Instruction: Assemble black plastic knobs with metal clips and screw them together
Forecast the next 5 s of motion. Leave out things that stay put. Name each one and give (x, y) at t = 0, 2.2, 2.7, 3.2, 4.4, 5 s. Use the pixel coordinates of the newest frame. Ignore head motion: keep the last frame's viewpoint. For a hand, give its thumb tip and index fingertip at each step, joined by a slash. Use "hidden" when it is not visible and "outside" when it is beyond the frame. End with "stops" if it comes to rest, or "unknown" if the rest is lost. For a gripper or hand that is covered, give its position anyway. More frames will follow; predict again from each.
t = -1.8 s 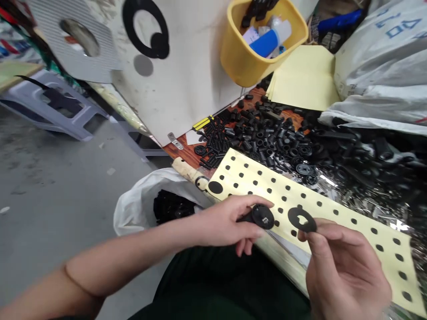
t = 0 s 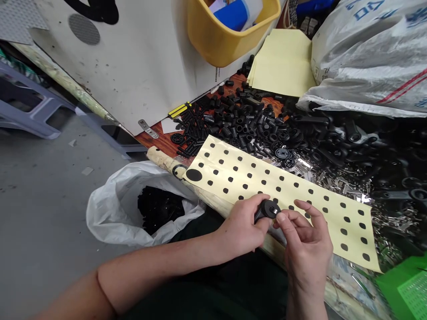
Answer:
black plastic cylindrical sleeve: hidden hidden hidden hidden (304, 176) (306, 228)
thin black pin: hidden hidden hidden hidden (346, 206) (326, 235)
left hand: (270, 219)/(273, 201) (165, 209)/(176, 205) (181, 217)/(190, 212) (274, 238)/(274, 216) (309, 183)/(309, 178) (310, 238)/(323, 233)

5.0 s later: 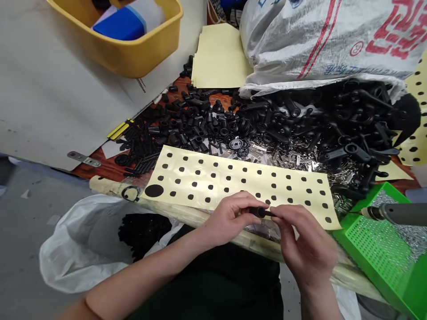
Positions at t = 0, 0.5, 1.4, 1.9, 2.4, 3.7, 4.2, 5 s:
black plastic cylindrical sleeve: (258, 212) (255, 218) (255, 220) (253, 216) (254, 214) (254, 219) stops
left hand: (262, 220)/(271, 211) (255, 220)/(267, 218) (252, 219)/(262, 218) (250, 216)/(261, 214) (257, 216)/(264, 213) (252, 219)/(260, 219) stops
right hand: (276, 217)/(268, 212) (268, 220)/(262, 217) (263, 217)/(261, 226) (260, 217)/(259, 220) (266, 218)/(260, 214) (261, 218)/(261, 225) (268, 222)/(255, 223) (262, 217)/(261, 226)

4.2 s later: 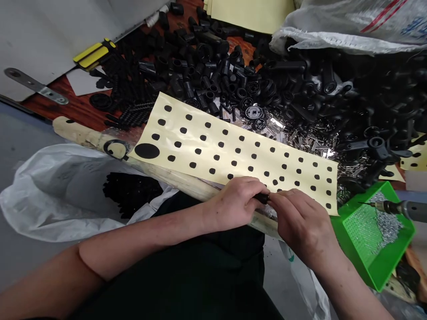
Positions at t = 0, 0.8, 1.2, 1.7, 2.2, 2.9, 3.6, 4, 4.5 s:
left hand: (259, 198)/(271, 200) (261, 198)/(272, 198) (259, 200)/(272, 203) (265, 202)/(269, 200) (264, 200)/(269, 199) (265, 205)/(268, 201) (268, 201)/(273, 193) (268, 199)/(273, 191) (264, 196)/(270, 193)
right hand: (279, 204)/(266, 203) (274, 199)/(272, 207) (278, 204)/(267, 205) (277, 198)/(273, 198) (280, 199)/(272, 204) (281, 202)/(269, 204) (277, 199)/(275, 193) (280, 197)/(278, 195) (274, 198)/(272, 196)

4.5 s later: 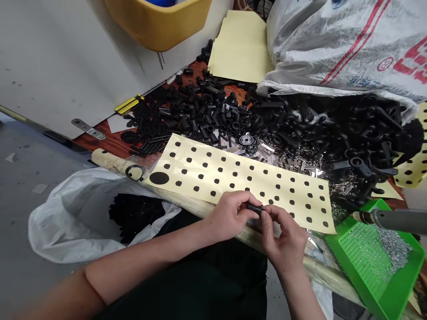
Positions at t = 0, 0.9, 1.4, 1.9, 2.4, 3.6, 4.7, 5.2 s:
black plastic cylindrical sleeve: (254, 208) (253, 208) (255, 204) (254, 203) (253, 203) (251, 198) (250, 195) (251, 194)
thin black pin: (262, 211) hidden hidden (263, 205) hidden hidden (259, 198) (261, 197)
left hand: (256, 212)/(261, 209) (255, 212)/(260, 210) (259, 211)/(261, 202) (261, 212)/(263, 201) (260, 211)/(262, 202) (258, 204)/(258, 197) (258, 203)/(256, 195) (258, 203)/(255, 193)
right hand: (265, 213)/(263, 211) (265, 210)/(262, 212) (263, 209)/(263, 207) (268, 207)/(265, 207) (266, 207)/(261, 209) (259, 203)/(257, 206) (258, 201)/(258, 202) (263, 198)/(260, 201)

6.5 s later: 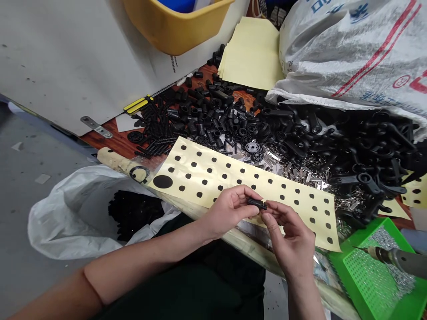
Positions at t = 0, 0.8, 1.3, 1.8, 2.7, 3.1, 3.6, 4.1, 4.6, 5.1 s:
right hand: (264, 213)/(266, 203) (267, 211)/(263, 210) (265, 212)/(261, 215) (264, 210)/(261, 214) (260, 205)/(261, 210) (259, 206)/(261, 211) (260, 209)/(261, 212) (260, 207)/(260, 211) (261, 213)/(257, 215) (263, 209)/(262, 215)

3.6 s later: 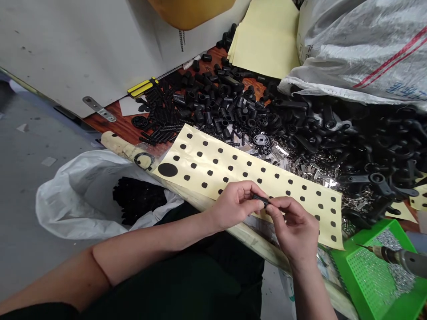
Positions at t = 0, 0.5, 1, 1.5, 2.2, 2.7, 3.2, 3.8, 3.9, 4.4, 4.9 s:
left hand: (266, 206)/(267, 201) (266, 205)/(268, 199) (266, 204)/(267, 198) (268, 206)/(267, 196) (268, 203)/(265, 197) (270, 199)/(266, 192) (269, 202)/(267, 195) (270, 202)/(267, 193) (270, 203)/(267, 193) (270, 206)/(267, 196) (271, 206)/(266, 197)
right hand: (267, 204)/(267, 207) (267, 202)/(267, 205) (268, 207)/(264, 209) (271, 204)/(268, 210) (267, 206)/(266, 206) (277, 199)/(269, 201) (272, 202)/(268, 203) (280, 199)/(271, 201) (277, 199)/(270, 205) (272, 202)/(269, 202) (270, 203)/(267, 203)

